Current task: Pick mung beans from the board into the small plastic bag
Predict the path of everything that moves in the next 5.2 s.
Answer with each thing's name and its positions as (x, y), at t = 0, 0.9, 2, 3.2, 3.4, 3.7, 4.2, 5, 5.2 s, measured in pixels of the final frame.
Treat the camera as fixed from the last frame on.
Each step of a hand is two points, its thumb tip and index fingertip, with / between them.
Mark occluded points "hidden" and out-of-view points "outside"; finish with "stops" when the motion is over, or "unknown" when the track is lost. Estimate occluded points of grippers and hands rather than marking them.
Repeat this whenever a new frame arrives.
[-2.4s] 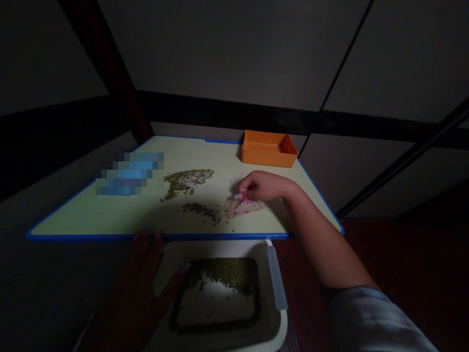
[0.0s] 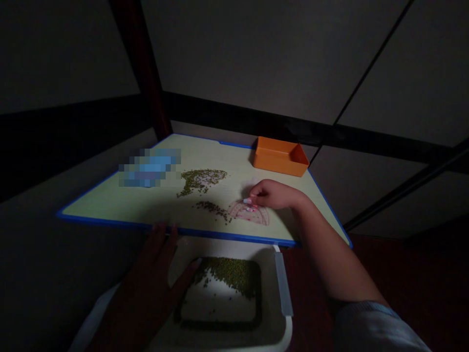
right hand: (248, 203)/(259, 209) (250, 204)/(265, 206) (254, 207)/(260, 213) (252, 208)/(262, 214) (250, 209)/(261, 214) (250, 211)/(260, 216) (248, 214)/(258, 219) (250, 213)/(257, 219) (252, 211)/(258, 218)

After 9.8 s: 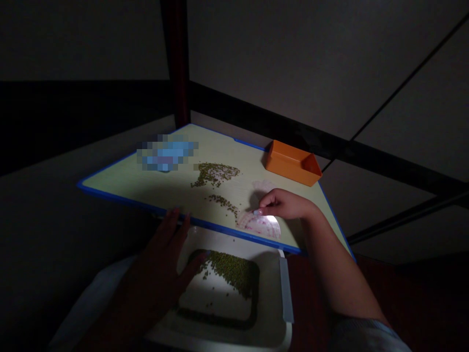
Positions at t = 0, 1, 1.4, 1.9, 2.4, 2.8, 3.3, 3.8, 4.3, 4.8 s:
clear pink plastic protractor: (260, 224) (257, 222) (256, 224) (256, 222) (258, 216) (259, 217) (259, 217) (262, 214) (259, 218) (256, 219)
right hand: (257, 216)/(267, 221) (255, 212)/(266, 218) (254, 215)/(267, 219) (256, 212)/(263, 219) (260, 209)/(265, 216) (256, 209)/(266, 215) (259, 208)/(266, 214) (262, 205)/(270, 211) (256, 210)/(267, 215) (254, 210)/(264, 216)

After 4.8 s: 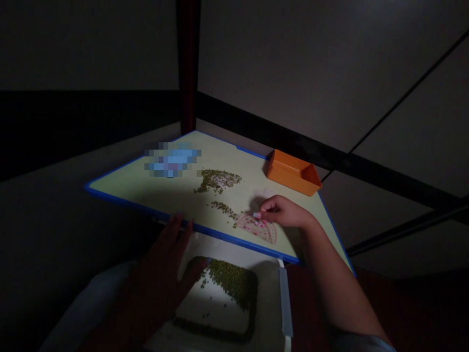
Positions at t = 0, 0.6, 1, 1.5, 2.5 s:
clear pink plastic protractor: (257, 227) (255, 227) (249, 228) (251, 225) (244, 222)
right hand: (255, 219)/(265, 225) (253, 217)/(262, 225) (247, 220)/(258, 226) (249, 215)/(260, 224) (242, 213)/(257, 221)

